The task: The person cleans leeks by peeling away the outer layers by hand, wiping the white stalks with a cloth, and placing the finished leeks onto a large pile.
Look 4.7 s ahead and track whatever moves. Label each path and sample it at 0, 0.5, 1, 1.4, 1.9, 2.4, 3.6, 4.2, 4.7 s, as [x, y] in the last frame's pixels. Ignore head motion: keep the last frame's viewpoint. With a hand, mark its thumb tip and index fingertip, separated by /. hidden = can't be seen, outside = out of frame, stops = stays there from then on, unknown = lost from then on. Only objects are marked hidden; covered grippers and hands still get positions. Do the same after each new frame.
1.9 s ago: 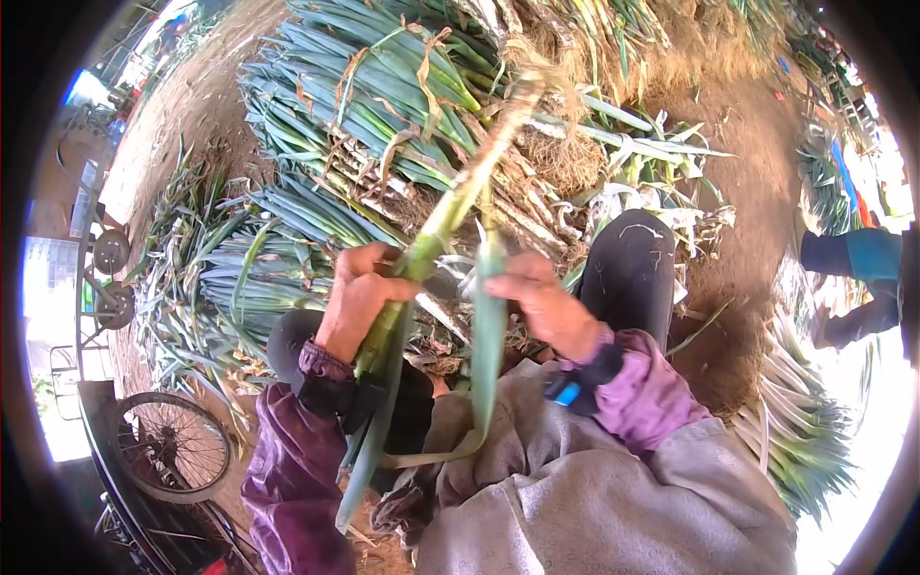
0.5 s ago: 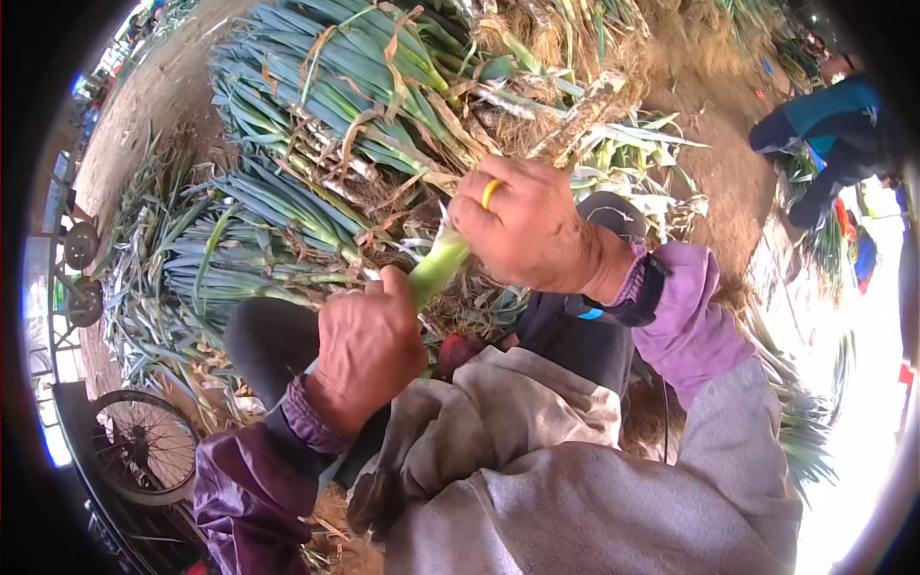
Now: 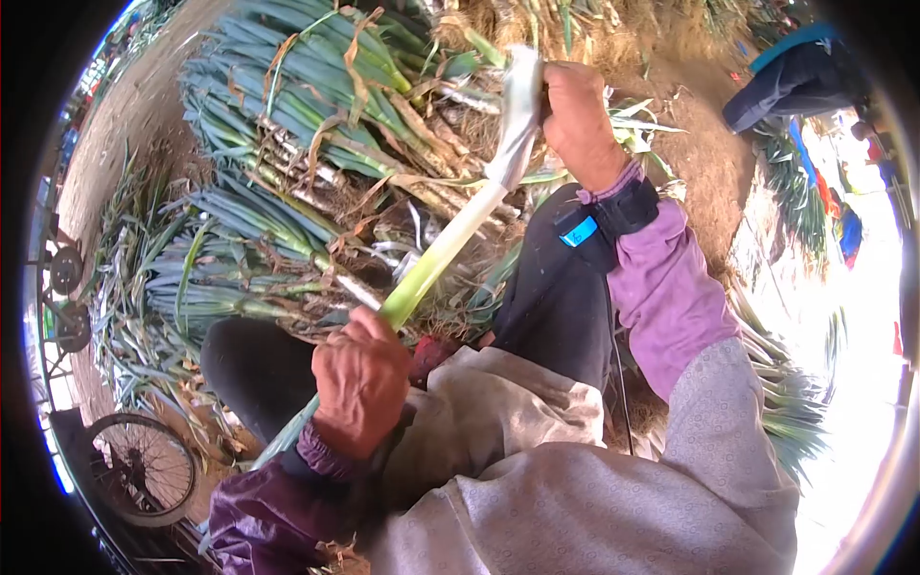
long leek with slender white stalk: [410, 292] [401, 319] [332, 353] [355, 382] [364, 392] [313, 288] [415, 289] [370, 278] [352, 287]
peeled outer leek layer: [517, 115] [586, 96] [434, 112] [461, 144] [561, 102] [456, 226] hidden hidden hidden
left hand: [372, 341]/[354, 315] [366, 384]/[345, 351] [326, 421]/[303, 393] [343, 436]/[329, 422] [355, 455]/[340, 427] [301, 364]/[319, 333] [368, 359]/[385, 342] [360, 396]/[346, 325] [355, 382]/[339, 353]
right hand: [534, 70]/[528, 81] [632, 50]/[640, 41] [486, 83]/[489, 132] [475, 95]/[474, 100] [591, 55]/[594, 67] [474, 198]/[473, 197] [537, 52]/[519, 63] [483, 18]/[490, 30] [483, 103]/[483, 126]

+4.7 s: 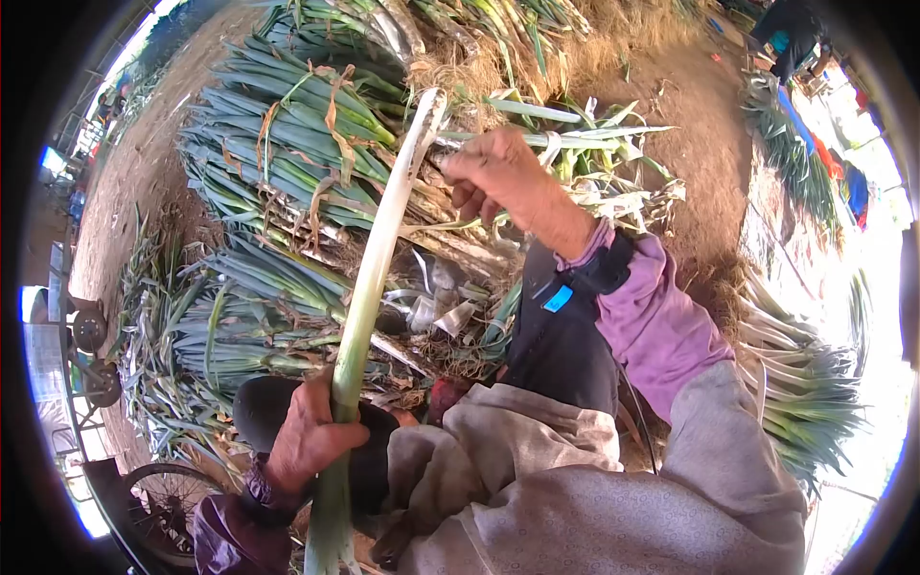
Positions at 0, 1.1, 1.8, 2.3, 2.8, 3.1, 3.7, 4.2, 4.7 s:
long leek with slender white stalk: [354, 352] [375, 363] [367, 382] [369, 373] [365, 374] [394, 364] [382, 381] [384, 433] [384, 472]
grey-brown wiping cloth: [374, 537] [374, 537] [374, 537] [390, 548] outside [268, 499] [322, 476] [266, 531] [301, 545]
left hand: [365, 434]/[350, 410] [381, 440]/[366, 398] [337, 460]/[325, 404] [408, 499]/[387, 499] [375, 544]/[363, 529] [350, 437]/[330, 423] [356, 439]/[336, 426] [255, 502]/[242, 498] [303, 524]/[289, 521]
right hand: [444, 166]/[450, 187] [486, 177]/[478, 189] [483, 230]/[473, 172] [529, 225]/[515, 220] [527, 230]/[521, 222] [549, 258]/[532, 243] [571, 269]/[560, 256] [600, 405]/[594, 379] [576, 320]/[579, 315]

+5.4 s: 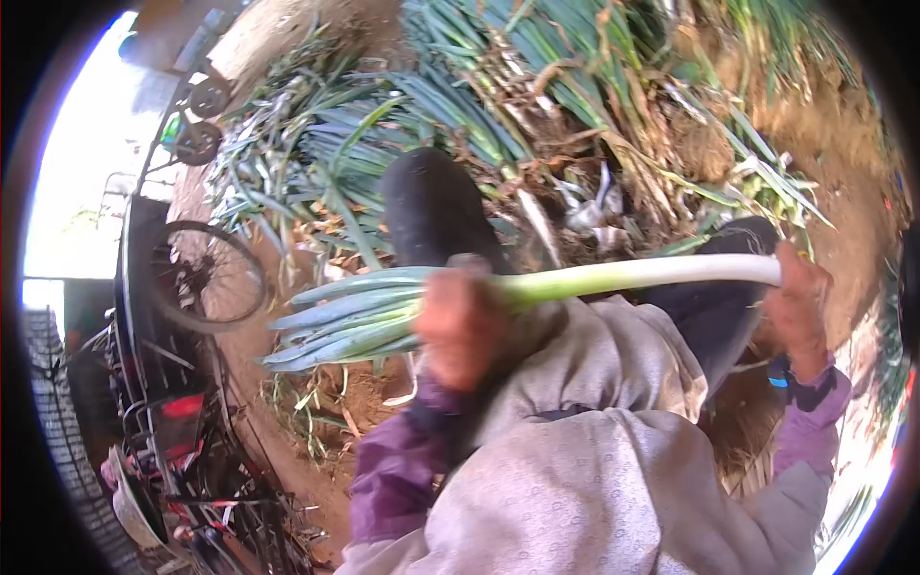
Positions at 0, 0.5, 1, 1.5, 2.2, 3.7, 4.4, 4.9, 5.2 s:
long leek with slender white stalk: [535, 286] [548, 292] [638, 270] [642, 275] [653, 281] [633, 291] [631, 295] [627, 297] [636, 307]
grey-brown wiping cloth: [471, 276] [390, 341] [282, 342] [335, 284] [343, 299] [303, 425] [378, 215] [344, 199] [263, 186]
left hand: [476, 288]/[475, 277] [388, 328]/[384, 319] [295, 335]/[289, 341] [375, 312]/[371, 305] [405, 323]/[397, 299] [274, 423]/[285, 410] [441, 220]/[436, 213] [344, 195]/[336, 190] [250, 174]/[242, 183]
right hand: [779, 271]/[781, 265] [791, 268]/[795, 266] [862, 265]/[868, 262] [852, 274]/[858, 282] [841, 274]/[845, 278] [790, 352]/[791, 328] [780, 398]/[782, 388] [785, 385]/[781, 376] [780, 381]/[780, 371]

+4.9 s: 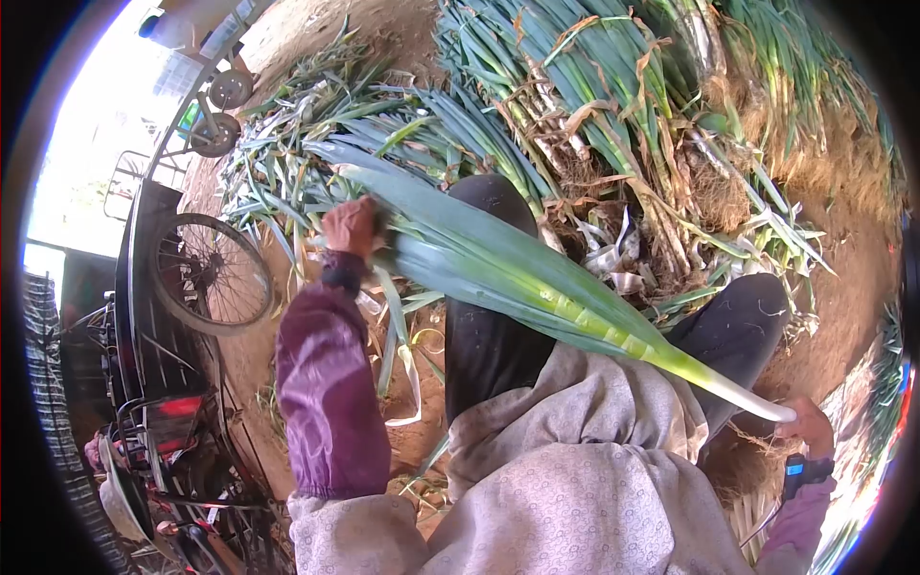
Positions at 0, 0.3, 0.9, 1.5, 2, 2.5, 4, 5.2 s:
long leek with slender white stalk: [640, 345] [646, 354] [642, 366] [735, 369] [798, 318] outside [741, 572] [656, 574]
grey-brown wiping cloth: [377, 227] [295, 208] [285, 263] [464, 252] [816, 267] [782, 507] [671, 264] [638, 280]
left hand: [374, 220]/[366, 214] [279, 188]/[269, 195] [291, 246]/[285, 250] [698, 334]/[691, 295] [829, 437]/[834, 399] unknown
right hand: [779, 434]/[776, 426] [775, 430]/[775, 421] [778, 435]/[781, 406] [775, 430]/[780, 418] [703, 427]/[695, 427] [729, 510]/[713, 509] [767, 498]/[769, 492] [672, 507]/[674, 494]

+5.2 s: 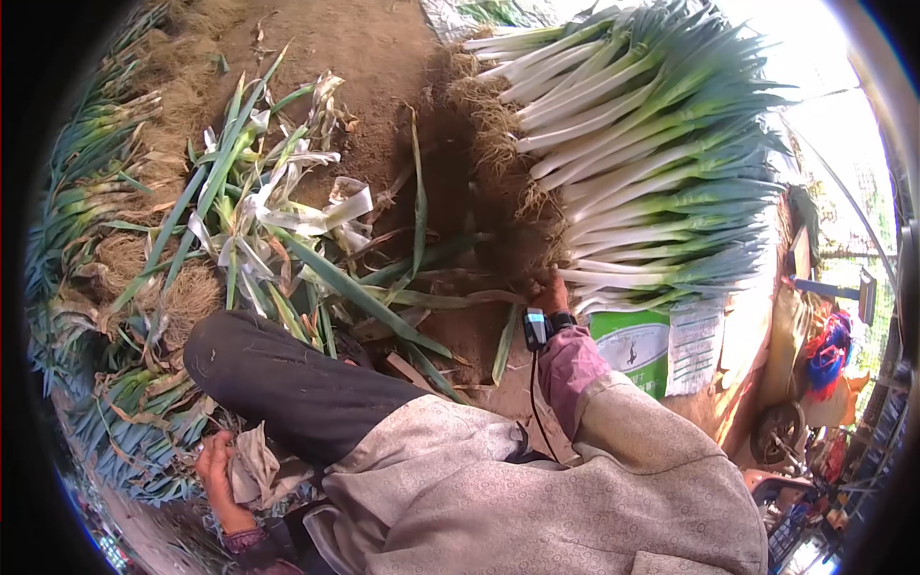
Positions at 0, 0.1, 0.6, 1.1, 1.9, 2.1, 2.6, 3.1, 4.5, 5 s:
grey-brown wiping cloth: [263, 467] [265, 469] [278, 467] [327, 370] [309, 431] [302, 404] [118, 421] [129, 426] stops
thick leek with dirt-speckled skin: hidden hidden hidden [262, 478] [262, 478] [262, 478] [265, 471] [249, 484] [172, 460] [137, 486]
left hand: [216, 438]/[229, 439] [212, 437]/[225, 437] [217, 459]/[220, 444] [241, 506]/[206, 492] [272, 477]/[275, 477] [296, 464]/[302, 467] [294, 457]/[298, 455] [270, 464]/[283, 465] [228, 505]/[233, 509] [181, 523]/[163, 505]
right hand: [554, 268]/[537, 269] [540, 266]/[532, 267] [564, 278]/[572, 270] [229, 440]/[228, 430] [224, 479]/[237, 477] [220, 448]/[233, 445] [107, 471]/[116, 454] [252, 475]/[265, 471] [136, 482]/[149, 468] unknown

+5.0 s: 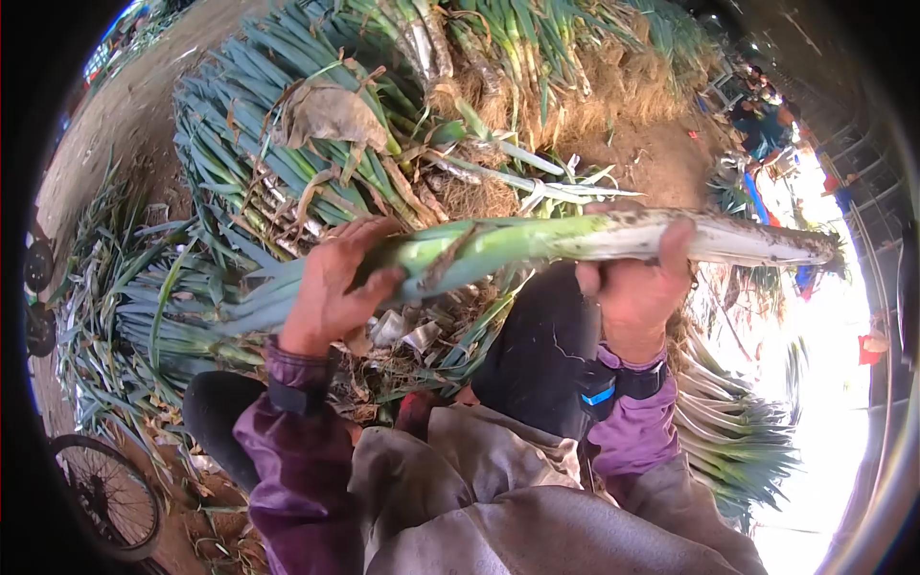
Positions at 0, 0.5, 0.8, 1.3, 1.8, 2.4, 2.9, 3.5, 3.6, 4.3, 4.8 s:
thick leek with dirt-speckled skin: [539, 240] [596, 248] [590, 171] [547, 116] [520, 140] [486, 181] [455, 238] [435, 273] [431, 283] [427, 281] [429, 309]
left hand: [401, 277]/[392, 229] [438, 332]/[457, 252] [429, 251]/[467, 180] [411, 242]/[429, 153] [420, 308]/[409, 209] [392, 362]/[437, 299] [319, 389]/[382, 354] [342, 437]/[398, 359] [369, 452]/[396, 364] [379, 386]/[397, 333] [335, 424]/[376, 400]
right hand: [696, 216]/[602, 206] [725, 221]/[646, 213] [699, 167]/[634, 149] [635, 123]/[614, 119] [577, 149]/[570, 148] [574, 195]/[565, 111] [561, 235]/[545, 173] [475, 313]/[450, 240] [464, 312]/[445, 245] [467, 285]/[448, 250] [475, 312]/[449, 278]

